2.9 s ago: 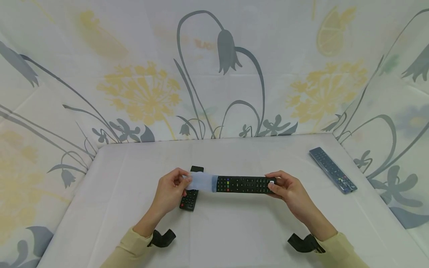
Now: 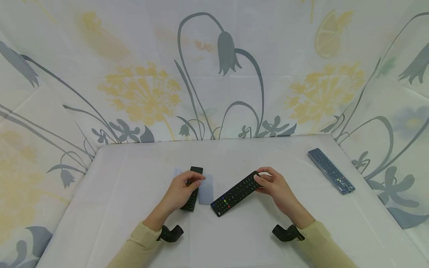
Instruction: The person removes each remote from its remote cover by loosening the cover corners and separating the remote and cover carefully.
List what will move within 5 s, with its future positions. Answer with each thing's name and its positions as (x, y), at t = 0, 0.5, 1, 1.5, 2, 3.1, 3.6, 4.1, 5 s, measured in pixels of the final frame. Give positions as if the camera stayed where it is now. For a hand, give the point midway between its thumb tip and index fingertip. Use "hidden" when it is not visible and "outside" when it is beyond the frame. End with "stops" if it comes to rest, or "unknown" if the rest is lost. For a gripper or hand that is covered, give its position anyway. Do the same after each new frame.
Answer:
black remote with white label: (236, 194) (230, 197) (225, 197) (222, 191) stops
right hand: (256, 175) (245, 173) (237, 173) (233, 168) (227, 170) (231, 180) (240, 176) (273, 163) (336, 162)

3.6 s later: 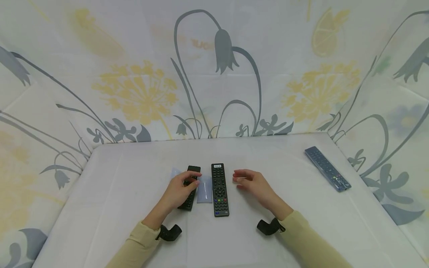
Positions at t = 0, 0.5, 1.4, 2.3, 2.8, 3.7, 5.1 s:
black remote: (328, 169) (328, 169) (328, 169) (327, 168) (326, 167) (306, 173) (264, 179)
translucent blue remote cover: (328, 170) (328, 170) (328, 170) (328, 168) (327, 168) (307, 174) (264, 179)
right hand: (238, 175) (271, 162) (332, 160) (333, 174) (331, 174) (313, 177) (277, 182)

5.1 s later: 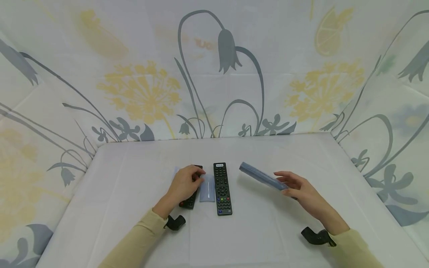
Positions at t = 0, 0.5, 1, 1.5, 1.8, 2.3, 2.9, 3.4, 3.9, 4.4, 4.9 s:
black remote: (267, 178) (254, 182) (246, 183) (244, 185) (243, 186) (239, 187) (235, 187) (234, 185) (233, 186) (236, 185) (236, 185)
translucent blue remote cover: (267, 178) (254, 182) (246, 183) (244, 185) (243, 186) (239, 187) (236, 188) (235, 187) (234, 188) (237, 191) (237, 191)
left hand: (206, 177) (212, 172) (220, 174) (221, 176) (220, 174) (218, 169) (219, 170) (222, 171) (227, 174) (235, 173) (236, 172)
right hand: (279, 182) (267, 184) (261, 186) (259, 187) (257, 188) (252, 190) (244, 193) (240, 192) (241, 180) (239, 174) (237, 173)

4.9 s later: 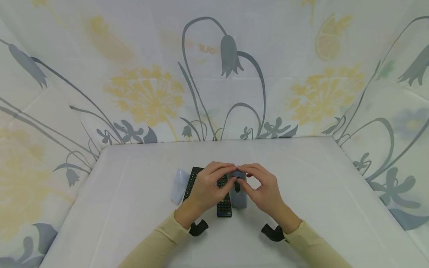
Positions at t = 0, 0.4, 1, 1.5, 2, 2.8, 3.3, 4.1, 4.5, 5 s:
left hand: (237, 173) (237, 171) (235, 168) (234, 167) (236, 167) (238, 168) (242, 170) (237, 165) stops
right hand: (239, 174) (238, 173) (237, 170) (237, 167) (243, 164) (245, 165) (249, 166) (244, 173) stops

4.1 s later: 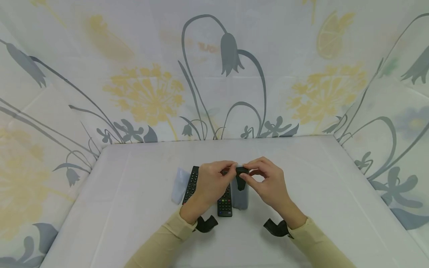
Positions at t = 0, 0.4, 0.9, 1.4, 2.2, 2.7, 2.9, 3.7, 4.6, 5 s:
left hand: (238, 165) (237, 164) (237, 164) (239, 168) (238, 173) (237, 173) (236, 173) (235, 177) stops
right hand: (245, 173) (244, 174) (247, 174) (249, 173) (252, 175) (252, 176) (252, 177) (251, 178) (250, 179) (252, 181)

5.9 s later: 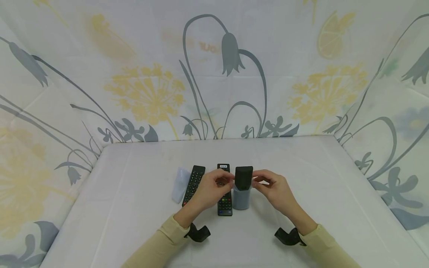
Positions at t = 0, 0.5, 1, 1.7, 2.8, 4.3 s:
left hand: (236, 181) (236, 182) (237, 184) (236, 186) (236, 188) (235, 193)
right hand: (252, 179) (251, 180) (251, 183) (250, 185) (251, 188) (251, 191)

